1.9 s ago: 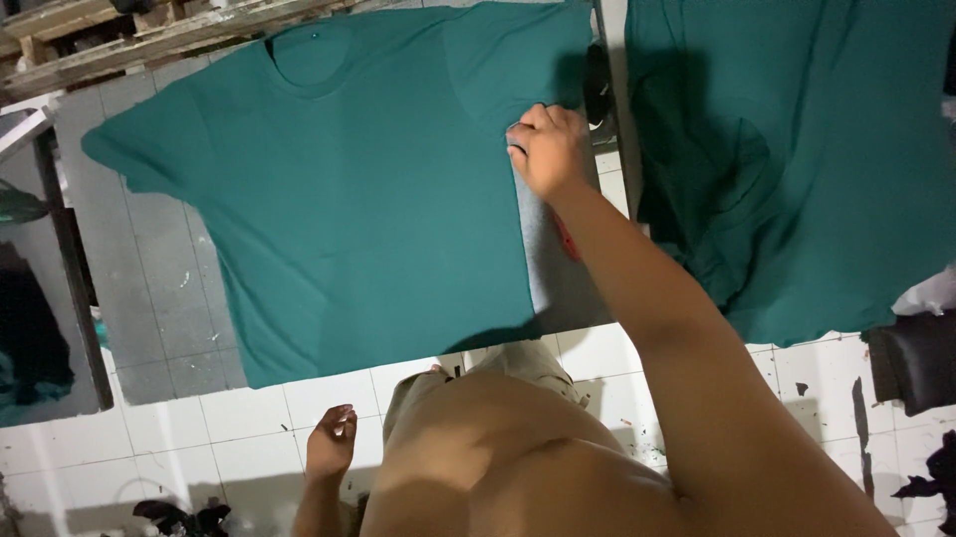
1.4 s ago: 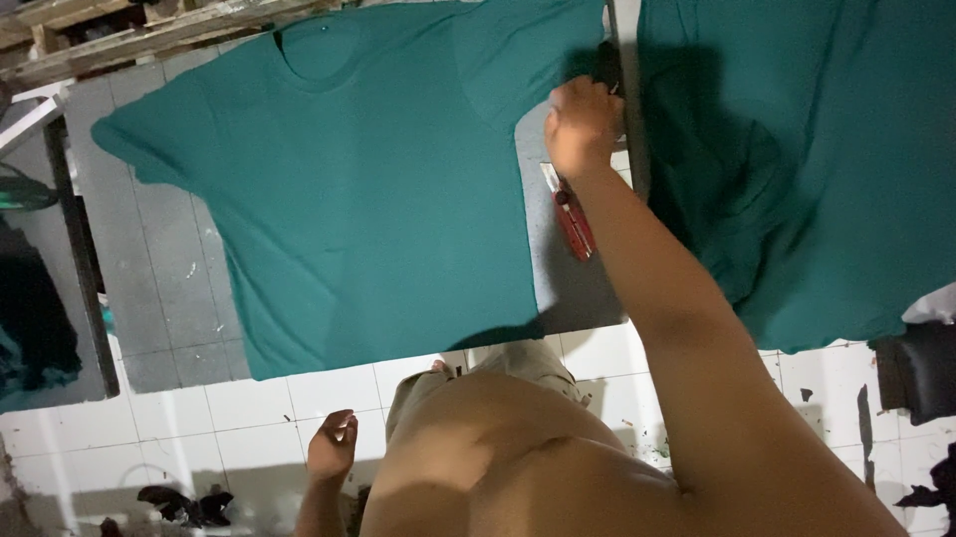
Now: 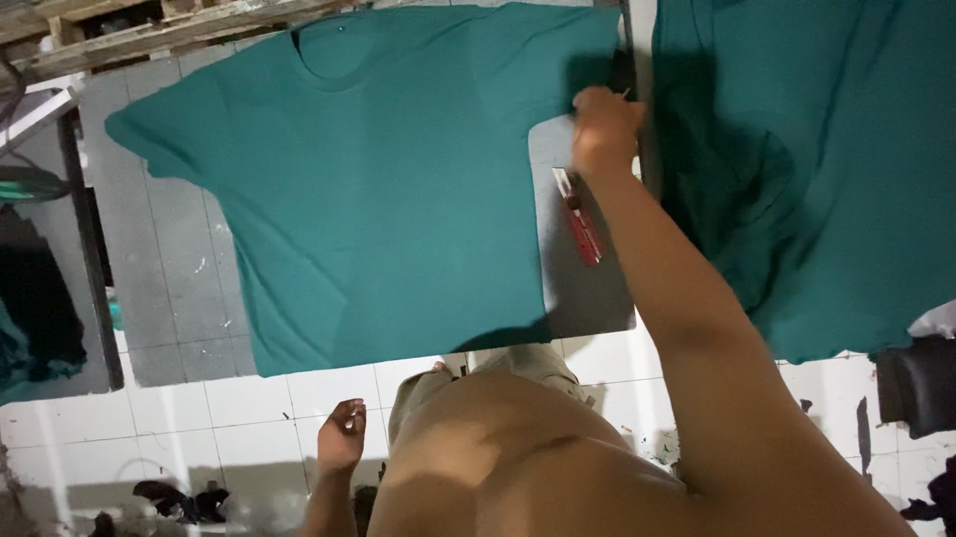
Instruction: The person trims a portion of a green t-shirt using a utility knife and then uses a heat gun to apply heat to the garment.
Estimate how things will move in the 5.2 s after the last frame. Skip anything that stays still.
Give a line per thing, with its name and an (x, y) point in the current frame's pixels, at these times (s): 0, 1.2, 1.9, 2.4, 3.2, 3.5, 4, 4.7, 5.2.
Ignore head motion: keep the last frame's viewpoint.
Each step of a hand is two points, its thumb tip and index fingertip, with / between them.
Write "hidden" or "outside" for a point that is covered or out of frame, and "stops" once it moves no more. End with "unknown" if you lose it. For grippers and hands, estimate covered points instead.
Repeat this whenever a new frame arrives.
green t-shirt: (385, 191) (383, 188) (381, 203) (381, 203) (405, 184) (393, 184) (371, 187) stops
left hand: (359, 408)/(363, 403) (359, 417)/(358, 411) (349, 420)/(351, 412) (261, 337)/(260, 331) (155, 171)/(157, 172) (152, 210)/(150, 214) (233, 179)/(204, 137) (368, 279)/(363, 234) (366, 337)/(339, 297)
right hand: (581, 129)/(583, 108) (522, 154)/(535, 148) (533, 151)/(547, 141) (490, 160)/(507, 153) (438, 232)/(465, 197) (433, 231)/(460, 195) (456, 234)/(472, 197) (560, 227)/(578, 202) (477, 232)/(473, 199)

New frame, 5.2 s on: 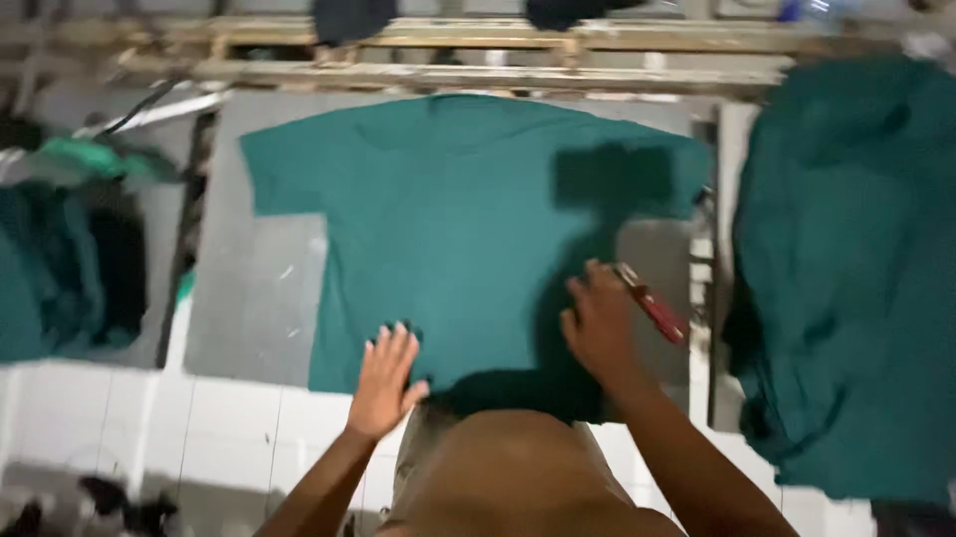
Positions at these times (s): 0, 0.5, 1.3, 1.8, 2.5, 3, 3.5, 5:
green t-shirt: (468, 246) (489, 253) (475, 251) stops
green heat gun: (67, 158) (67, 158) (67, 158) (80, 143) (45, 122) (203, 305) (212, 282) (231, 174)
left hand: (428, 384)/(413, 339) (331, 374)/(317, 362) (154, 178)/(162, 178) (142, 129)/(130, 137) (78, 178)/(65, 161) (235, 306)/(235, 314) (209, 300)/(248, 310) (246, 297)/(247, 281)
right hand: (566, 310)/(570, 281) (581, 355)/(577, 318) (548, 349)/(577, 323) (527, 370)/(586, 386) (542, 370)/(600, 386) (353, 333)/(356, 306) (259, 306)/(266, 296) (264, 192)/(278, 197)

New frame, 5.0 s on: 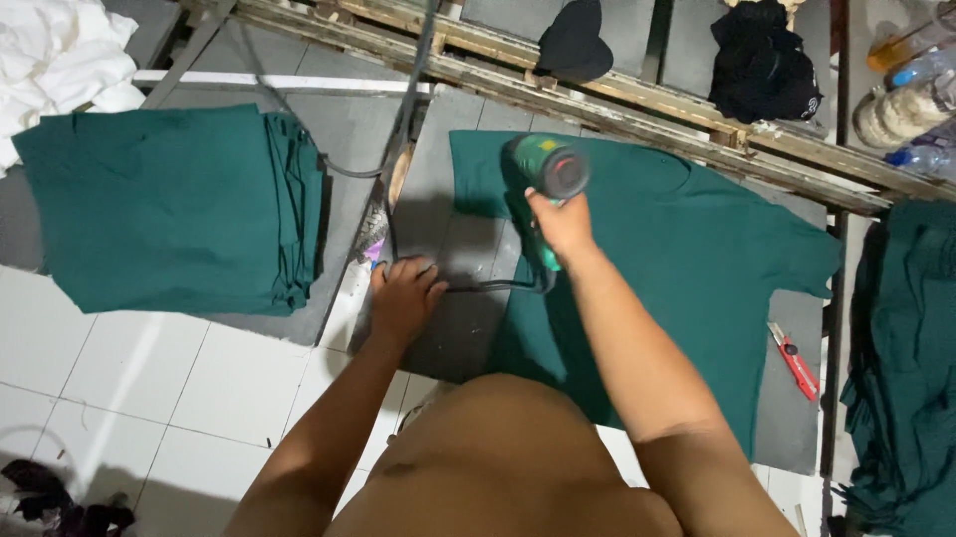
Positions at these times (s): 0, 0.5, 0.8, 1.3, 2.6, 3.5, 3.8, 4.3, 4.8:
red utility knife: (795, 362) (795, 362) (795, 362) (795, 362) (795, 362) (795, 362) (795, 362) (793, 357) (809, 247)
green heat gun: (544, 169) (550, 156) (571, 151) (545, 147) (557, 166) (481, 172) (486, 164) (572, 199) (587, 204)
left hand: (446, 284)/(435, 268) (474, 195)/(449, 184) (457, 186)/(451, 190) (462, 145)/(448, 139) (464, 215)/(446, 216) (477, 208)/(467, 209) (471, 216)/(457, 195) (538, 242)/(518, 224) (551, 250)/(536, 223)
right hand: (527, 190)/(531, 198) (529, 190)/(531, 194) (548, 189)/(545, 203) (534, 191)/(534, 205) (545, 199)/(540, 215) (471, 228)/(471, 196) (619, 291)/(600, 258) (804, 371)/(808, 360) (813, 252)/(815, 255)

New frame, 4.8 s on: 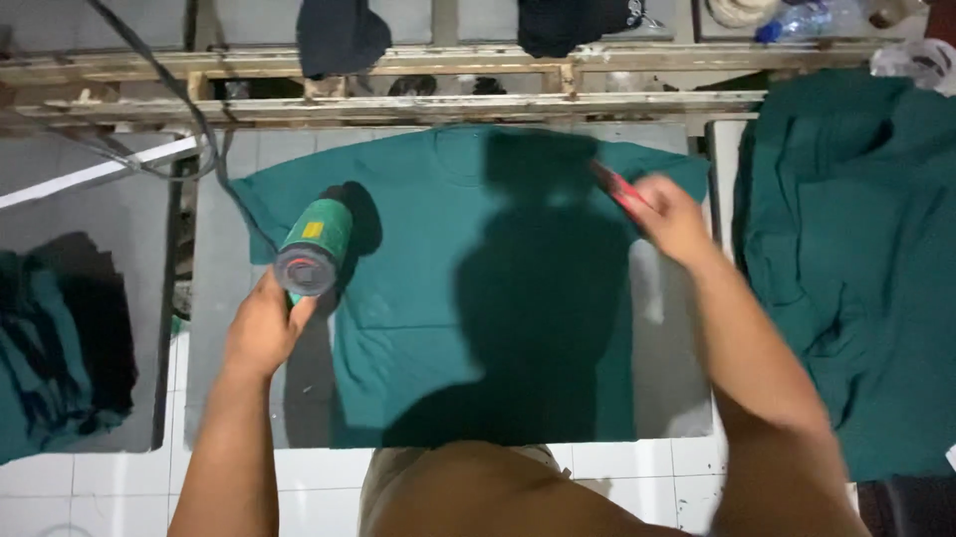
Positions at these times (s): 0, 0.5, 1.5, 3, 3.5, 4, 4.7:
green t-shirt: (481, 283) (481, 283) (481, 283) (459, 283) (433, 280) (406, 292) (406, 292)
red utility knife: (624, 194) (499, 94) stops
green heat gun: (317, 243) (320, 245) (332, 242) (250, 271) (266, 286) (248, 288) (248, 275)
left hand: (308, 300)/(291, 271) (305, 304)/(292, 285) (322, 346)/(322, 315) (264, 269)/(271, 252) (257, 262)/(265, 255) (249, 202)/(249, 192) (236, 236)/(212, 173)
right hand: (627, 200)/(634, 201) (515, 96)/(515, 76) (328, 298)/(328, 287) (235, 306)/(234, 332) (252, 326)/(247, 338) (239, 332)/(231, 350) (235, 313)/(226, 339)

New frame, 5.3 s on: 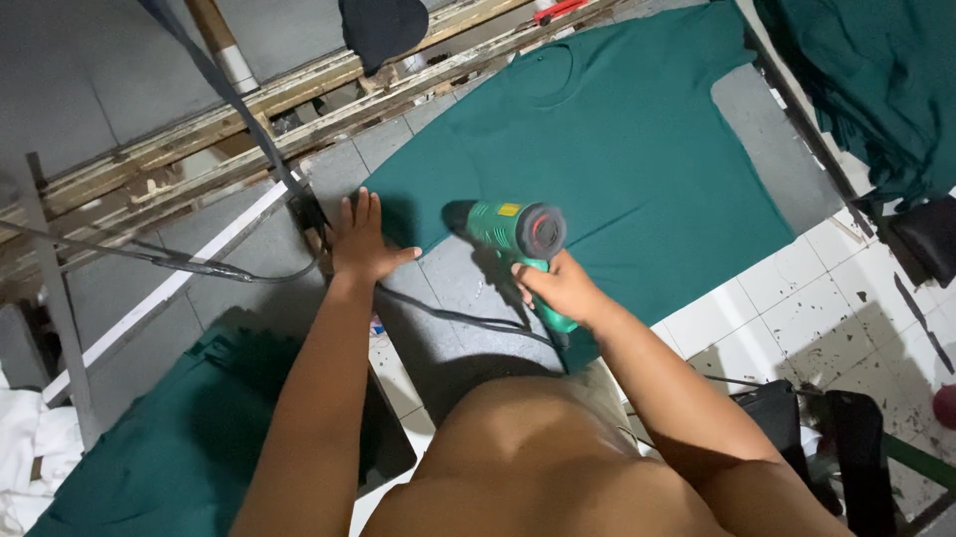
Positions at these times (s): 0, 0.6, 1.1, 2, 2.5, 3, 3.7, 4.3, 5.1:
green heat gun: (509, 227) (507, 237) (506, 227) (467, 184) (452, 194) (440, 175) (477, 138) stops
left hand: (419, 251)/(376, 199) (419, 258)/(371, 198) (415, 262)/(363, 197) (415, 256)/(356, 200) (416, 256)/(358, 202) (412, 258)/(354, 202) stops
right hand: (512, 271)/(519, 290) (512, 283)/(518, 300) (505, 273)/(510, 287) (465, 227)/(476, 242) (462, 241)/(457, 239) (448, 216)/(457, 224) (475, 181)/(480, 197) (474, 179)/(478, 193) (478, 179)/(481, 188)

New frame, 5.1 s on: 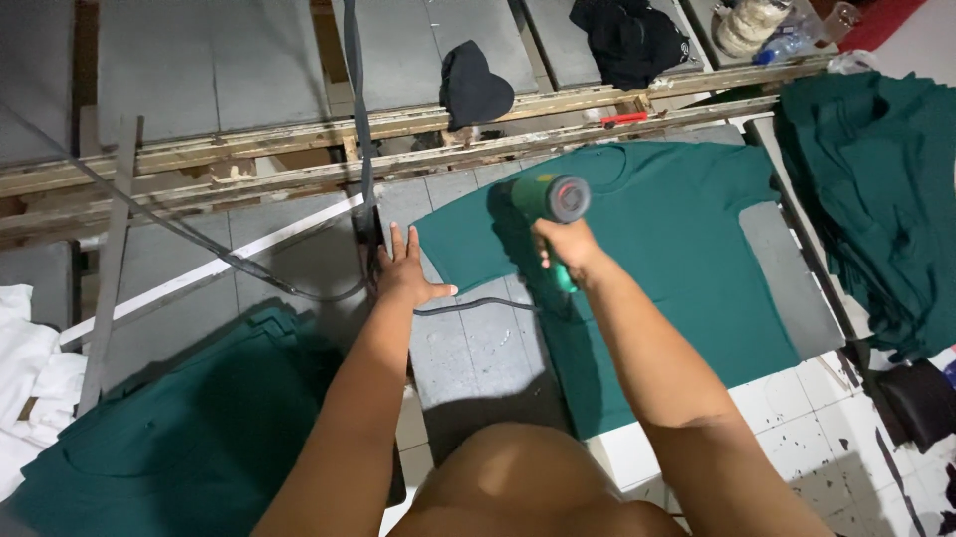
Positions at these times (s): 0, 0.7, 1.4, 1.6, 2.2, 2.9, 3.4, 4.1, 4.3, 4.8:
green heat gun: (547, 195) (576, 271) (571, 268) (588, 237) (574, 212) (515, 278) (580, 243) (492, 232) (493, 218) (528, 220)
right hand: (535, 234)/(536, 243) (570, 307)/(569, 309) (566, 305)/(568, 310) (572, 267)/(574, 279) (561, 245)/(565, 263) (519, 316)/(523, 323) (562, 271)/(563, 273) (494, 262)/(497, 275) (489, 251)/(490, 259) (509, 251)/(511, 269)

